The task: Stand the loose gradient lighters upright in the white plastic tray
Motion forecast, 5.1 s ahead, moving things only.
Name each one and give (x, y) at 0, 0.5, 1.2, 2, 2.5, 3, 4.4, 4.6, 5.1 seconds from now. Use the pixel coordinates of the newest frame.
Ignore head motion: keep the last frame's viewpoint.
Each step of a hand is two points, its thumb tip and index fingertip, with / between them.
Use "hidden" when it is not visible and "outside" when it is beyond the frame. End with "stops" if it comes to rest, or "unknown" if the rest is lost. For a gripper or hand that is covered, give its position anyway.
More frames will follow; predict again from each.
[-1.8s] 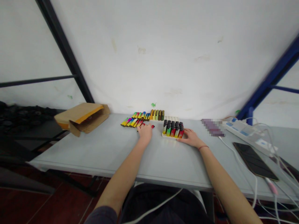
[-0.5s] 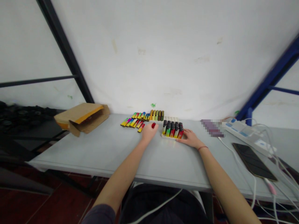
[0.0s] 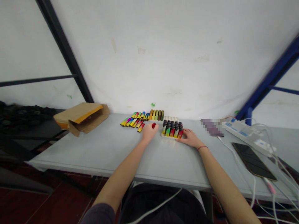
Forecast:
tray filled with black-topped lighters: (172, 130) (172, 130) (172, 130) (172, 130) (179, 132) (193, 130) (172, 115) stops
white plastic tray: (171, 118) (171, 118) (171, 118) (171, 118) (171, 118) (170, 127) (168, 129) (169, 130) (169, 131)
red-yellow gradient lighter: (154, 126) (153, 124) (162, 128) (163, 131) (170, 132) (184, 128) hidden hidden hidden
left hand: (156, 125)/(155, 130) (156, 122)/(154, 121) (161, 124)/(161, 122) (163, 130)/(162, 123) (165, 121)/(168, 121) (170, 134)/(170, 131) (161, 135)/(166, 133) (162, 134)/(167, 134) (144, 124)/(144, 125)
right hand: (176, 140)/(177, 132) (176, 139)/(177, 131) (176, 140)/(177, 131) (176, 140)/(177, 132) (183, 143)/(185, 135) (195, 139)/(196, 136) (171, 133)/(173, 125) (172, 138)/(174, 127) (173, 138)/(175, 128)

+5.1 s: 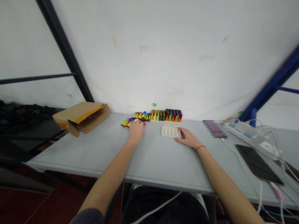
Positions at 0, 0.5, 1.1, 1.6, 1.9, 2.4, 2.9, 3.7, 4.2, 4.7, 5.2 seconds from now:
red-yellow gradient lighter: (143, 125) (151, 127) (153, 129) (152, 128) (151, 128) (151, 127) (164, 124) (178, 128) stops
red-yellow gradient lighter: (140, 124) (140, 124) (140, 124) (140, 124) (140, 124) (140, 124) (140, 124) (140, 124) (141, 121) (148, 123) (152, 126)
left hand: (145, 125)/(145, 125) (151, 129)/(151, 129) (154, 121)/(156, 127) (150, 123)/(152, 130) (150, 124)/(151, 129) (149, 123)/(152, 129) (167, 124)/(166, 123) (180, 127)/(181, 125) (141, 123)/(143, 123) (149, 123)/(150, 126) (151, 116)/(155, 123)

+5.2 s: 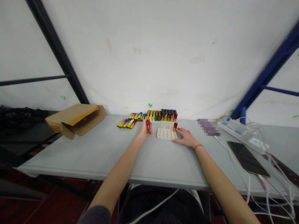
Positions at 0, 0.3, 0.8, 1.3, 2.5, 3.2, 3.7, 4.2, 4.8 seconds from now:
red-yellow gradient lighter: (148, 126) (148, 126) (148, 126) (151, 127) (159, 125) (175, 128) stops
red-yellow gradient lighter: (133, 124) (133, 124) (133, 124) (133, 124) (133, 124) (133, 124) (133, 124) (134, 125) (143, 124)
white-yellow gradient lighter: (131, 124) (131, 124) (131, 124) (131, 124) (131, 124) (131, 124) (131, 124) (131, 124) (140, 125)
green-yellow gradient lighter: (123, 123) (123, 123) (123, 123) (123, 123) (123, 123) (123, 123) (123, 123) (127, 123) (131, 123)
purple-yellow gradient lighter: (126, 123) (126, 123) (126, 123) (126, 123) (126, 123) (126, 123) (126, 123) (129, 123) (134, 122)
left hand: (147, 116)/(151, 124) (148, 120)/(149, 126) (145, 121)/(149, 127) (148, 123)/(151, 128) (163, 124)/(162, 124) (176, 129)/(176, 124) (160, 123)/(163, 119) (133, 125)/(131, 120) (142, 125)/(137, 120)

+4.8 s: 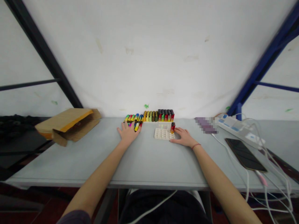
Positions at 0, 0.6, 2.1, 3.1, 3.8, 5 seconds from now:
red-yellow gradient lighter: (140, 126) (145, 126) (149, 131) (158, 125) (172, 129) (173, 129)
white-yellow gradient lighter: (137, 127) hidden (138, 129) (138, 129) (138, 129) (148, 125)
left hand: (140, 127)/(134, 122) (146, 127)/(144, 128) (147, 125)/(149, 132) (161, 123)/(161, 125) (173, 130)/(174, 125) (150, 127)/(149, 124)

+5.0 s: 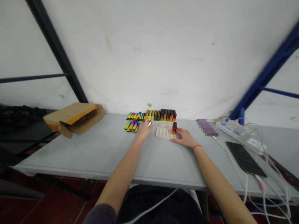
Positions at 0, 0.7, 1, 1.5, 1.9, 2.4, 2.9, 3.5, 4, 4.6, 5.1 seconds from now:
white-yellow gradient lighter: (149, 124) (154, 127) (153, 125) (152, 125) (157, 124) (171, 131) (174, 132) stops
blue-yellow gradient lighter: (137, 127) (137, 127) (137, 127) (137, 127) (137, 127) (137, 127) (137, 127) (138, 126) (138, 125) (154, 125) (157, 127)
left hand: (152, 126)/(151, 123) (155, 118)/(156, 123) (153, 117)/(153, 122) (152, 118)/(152, 122) (160, 121)/(160, 120) (175, 133)/(175, 128) (176, 134)/(178, 129) (150, 123)/(151, 120) (138, 123)/(139, 124) (155, 120)/(154, 121) (160, 119)/(160, 121)

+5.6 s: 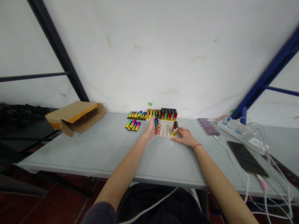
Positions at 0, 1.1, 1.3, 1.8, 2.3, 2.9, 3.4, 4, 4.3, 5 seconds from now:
blue-yellow gradient lighter: (156, 124) (154, 123) (153, 123) (166, 124) (174, 132) stops
pink-yellow gradient lighter: (137, 126) (137, 126) (137, 126) (137, 126) (137, 126) (137, 126) (141, 123) (151, 123) (153, 124) hidden
left hand: (157, 115)/(159, 122) (154, 117)/(156, 122) (152, 117)/(154, 121) (168, 123)/(168, 123) (175, 133)/(177, 130) (152, 123)/(152, 121) (147, 126)/(146, 124) (150, 116)/(151, 117) (151, 114)/(155, 123) unknown

